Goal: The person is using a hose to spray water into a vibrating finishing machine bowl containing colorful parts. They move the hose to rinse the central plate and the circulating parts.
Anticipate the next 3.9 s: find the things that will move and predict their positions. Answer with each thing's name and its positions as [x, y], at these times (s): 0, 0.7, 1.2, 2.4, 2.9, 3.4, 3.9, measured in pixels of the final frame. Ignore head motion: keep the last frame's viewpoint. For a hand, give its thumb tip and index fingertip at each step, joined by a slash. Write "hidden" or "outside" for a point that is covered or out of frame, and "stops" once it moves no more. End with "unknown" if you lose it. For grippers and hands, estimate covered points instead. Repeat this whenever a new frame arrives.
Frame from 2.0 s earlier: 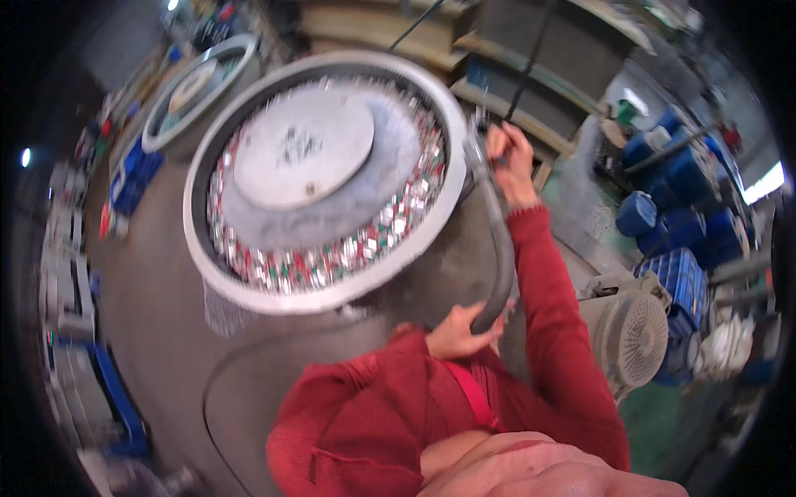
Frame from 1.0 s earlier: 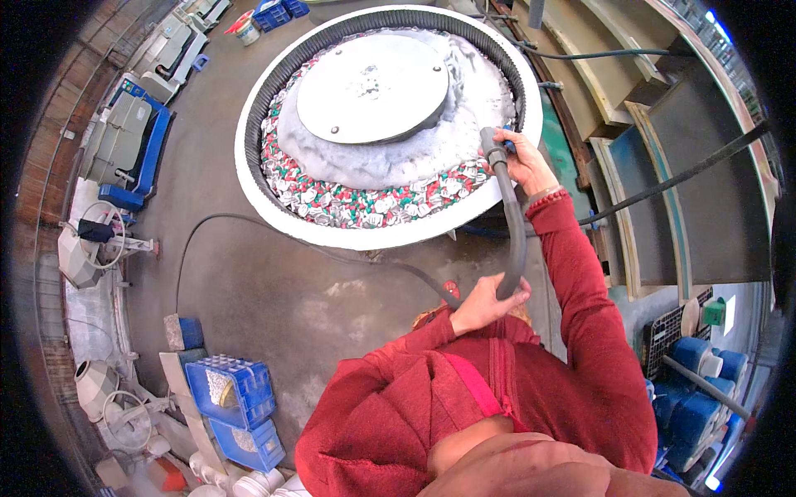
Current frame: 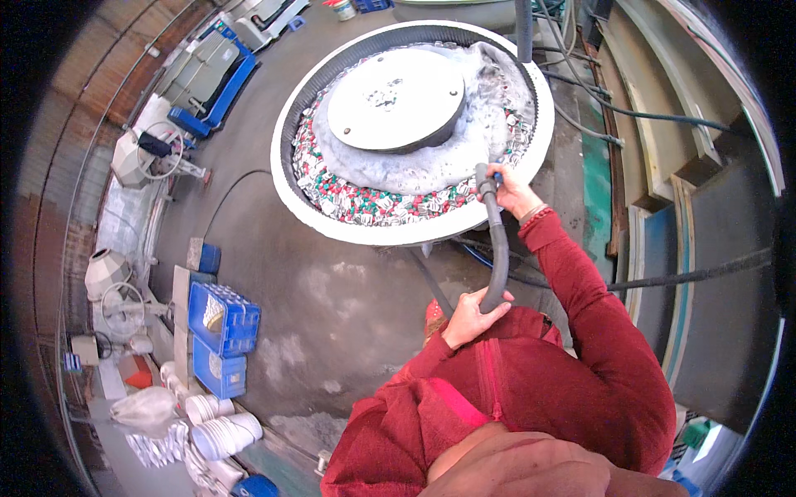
grey hose with blue valve nozzle: [498, 234] [516, 215] [445, 259] [344, 288] [344, 293] [393, 299] [397, 291]
left hand: [507, 307]/[505, 301] [531, 296]/[531, 290] [483, 316]/[480, 311] [370, 349]/[369, 344] [366, 358]/[367, 353] [377, 363]/[377, 354] [385, 352]/[385, 343]
right hand: [487, 172]/[482, 167] [502, 143]/[497, 142] [401, 204]/[400, 205] [319, 230]/[321, 228] [322, 232]/[325, 225] [403, 233]/[403, 231] [405, 222]/[407, 219]

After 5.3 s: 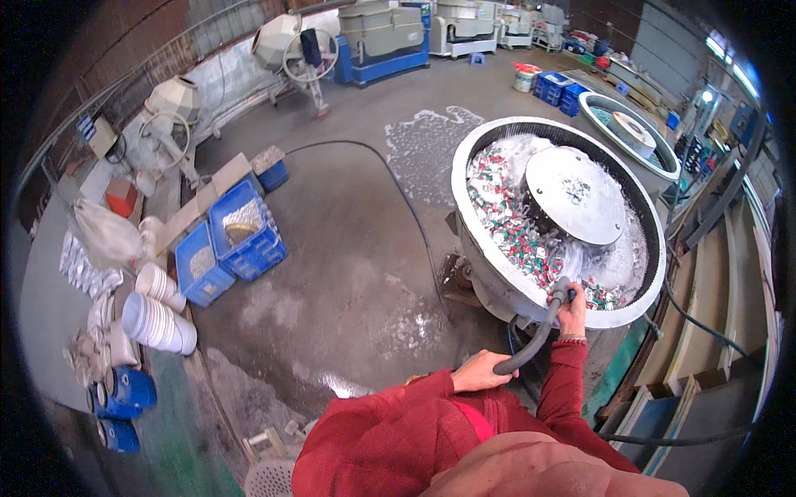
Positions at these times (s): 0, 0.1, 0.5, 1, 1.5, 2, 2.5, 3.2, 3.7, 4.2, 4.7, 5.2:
grey hose with blue valve nozzle: [544, 331] [538, 330] [530, 333] [583, 328] [598, 339] [596, 318] [586, 315] [517, 265] [483, 251] [483, 268] [513, 309] [491, 279]
left hand: [510, 377]/[514, 372] [502, 377]/[505, 372] [491, 385]/[497, 379] [552, 376]/[555, 370] [572, 388]/[575, 384] [582, 380]/[583, 377] [581, 375]/[582, 371] [508, 324]/[510, 320] [461, 313]/[463, 312] [456, 319]/[459, 316] [470, 335]/[475, 331] [466, 318]/[469, 313]
right hand: [572, 281]/[564, 280] [566, 282]/[559, 281] [558, 291]/[553, 287] [612, 283]/[611, 281] [621, 296]/[616, 293] [606, 263]/[603, 261] [590, 260]/[583, 254] [524, 212]/[522, 214] [502, 198]/[500, 199] [502, 222]/[496, 223] [550, 282]/[544, 280] [520, 242]/[516, 244]

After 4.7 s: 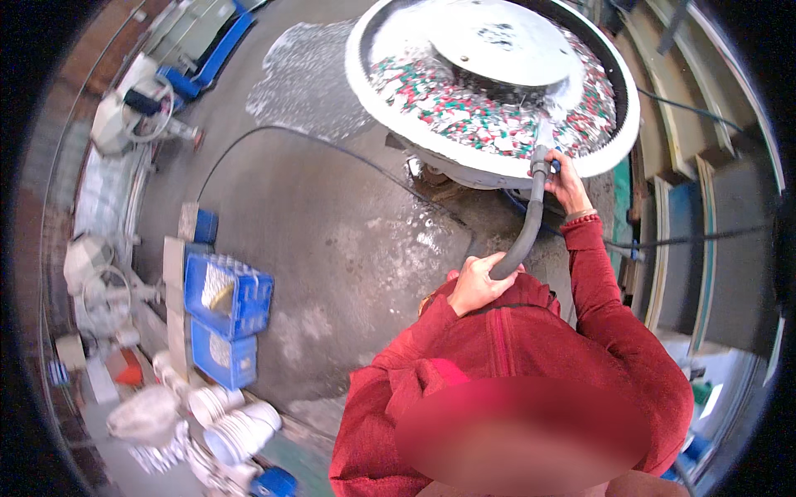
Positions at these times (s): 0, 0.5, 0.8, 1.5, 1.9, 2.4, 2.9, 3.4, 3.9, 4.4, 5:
grey hose with blue valve nozzle: [535, 211] [493, 195] [452, 197] [551, 200] [583, 186] [612, 185] [613, 195] [623, 203] [633, 205] [607, 194] [562, 178]
left hand: [516, 273]/[518, 266] [500, 257]/[499, 249] [477, 268]/[475, 263] [537, 267]/[537, 263] [568, 251]/[570, 247] [605, 255]/[609, 252] [627, 258]/[627, 258] [628, 271]/[630, 269] [637, 268]/[639, 265] [630, 259]/[632, 257] [587, 252]/[587, 247]
right hand: [548, 156]/[539, 155] [494, 132]/[489, 135] [428, 119]/[428, 121] [562, 144]/[561, 149] [596, 131]/[592, 135] [613, 130]/[614, 134] [594, 131]/[592, 136] [611, 145]/[606, 145] [623, 146]/[621, 148] [579, 132]/[565, 129] [528, 113]/[521, 116]

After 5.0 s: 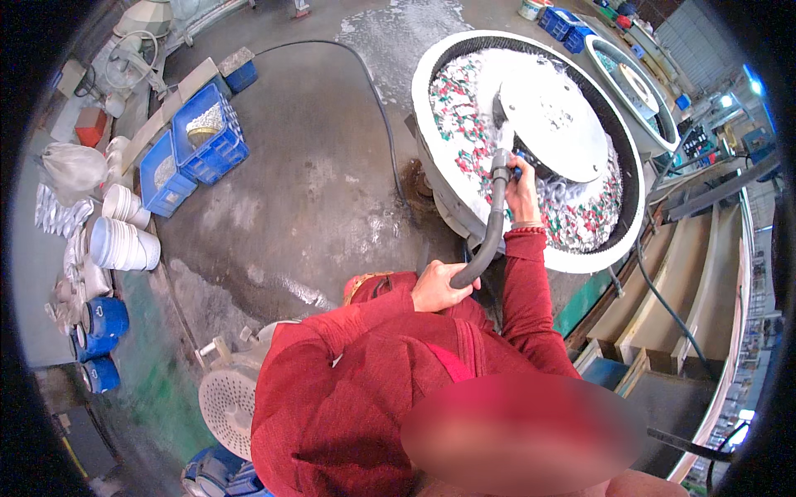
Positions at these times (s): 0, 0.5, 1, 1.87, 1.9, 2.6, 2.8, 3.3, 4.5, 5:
grey hose with blue valve nozzle: [496, 219] [444, 195] [404, 181] [414, 210] [418, 216] [459, 258] [425, 224] [422, 221] [548, 279] [508, 251]
left hand: [469, 286]/[472, 283] [408, 252]/[413, 249] [368, 243]/[370, 243] [371, 259]/[374, 255] [373, 261]/[376, 257] [405, 290]/[410, 287] [390, 272]/[393, 268] [387, 273]/[388, 269] [504, 340]/[506, 338] [489, 318]/[491, 317]
right hand: [512, 160]/[506, 159] [472, 147]/[467, 148] [442, 122]/[441, 128] [457, 161]/[456, 163] [462, 169]/[460, 171] [510, 227]/[508, 223] [466, 178]/[463, 179] [459, 174]/[456, 175] [583, 227]/[577, 230] [521, 186]/[514, 186]

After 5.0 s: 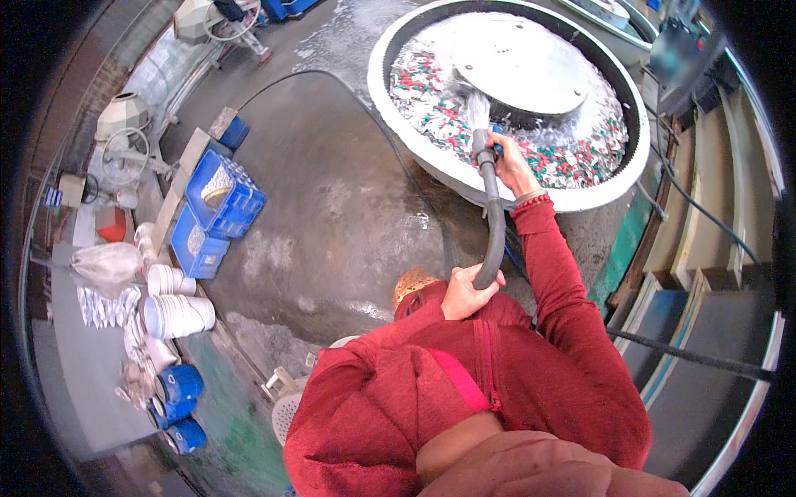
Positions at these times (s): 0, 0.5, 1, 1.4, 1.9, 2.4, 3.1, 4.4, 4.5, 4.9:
grey hose with blue valve nozzle: [495, 209] [469, 184] [447, 203] [443, 209] [404, 174] [422, 204] [419, 189] [349, 129] [332, 127] [315, 123]
left hand: [496, 282]/[498, 280] [454, 263]/[456, 261] [406, 265]/[409, 261] [395, 266]/[400, 261] [387, 246]/[388, 243] [378, 260]/[382, 255] [397, 255]/[400, 250] [313, 178]/[315, 175] [303, 175]/[304, 171] [289, 171]/[290, 168]
right hand: [489, 140]/[483, 143] [483, 119]/[482, 120] [482, 145]/[478, 144] [491, 155]/[486, 157] [424, 105]/[425, 110] [466, 147]/[462, 148] [448, 124]/[444, 128] [385, 75]/[423, 68] [376, 74]/[391, 56] [345, 92]/[354, 69]

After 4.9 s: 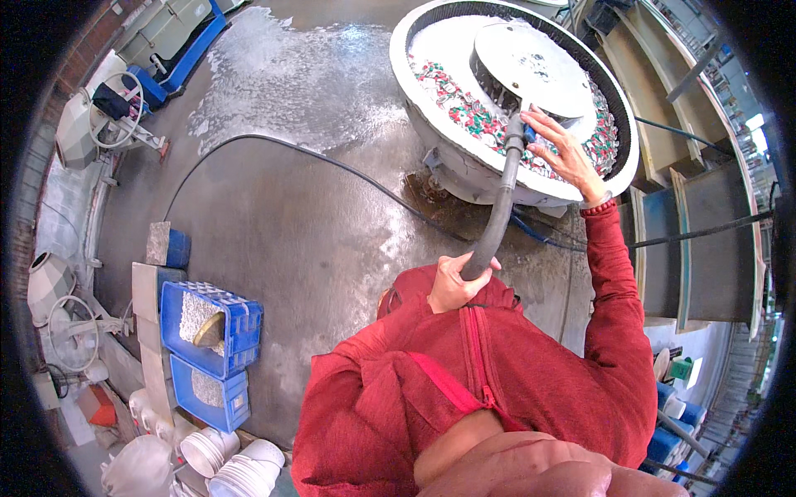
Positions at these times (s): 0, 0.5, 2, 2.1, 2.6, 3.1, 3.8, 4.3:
grey hose with blue valve nozzle: [505, 196] [512, 210] [327, 282] [352, 277] [449, 263] [513, 285] [524, 299] [549, 285]
left hand: [488, 270]/[493, 265] [492, 292]/[497, 282] [354, 286]/[348, 285] [376, 278]/[370, 276] [466, 285]/[465, 284] [514, 324]/[513, 325] [526, 343]/[523, 343] [546, 333]/[540, 329]
right hand: [530, 150]/[525, 118] [520, 126]/[522, 120] [502, 294]/[498, 289] [517, 306]/[513, 303] [540, 340]/[536, 340] [536, 353]/[530, 354] [547, 337]/[544, 336] [539, 350]/[540, 350]

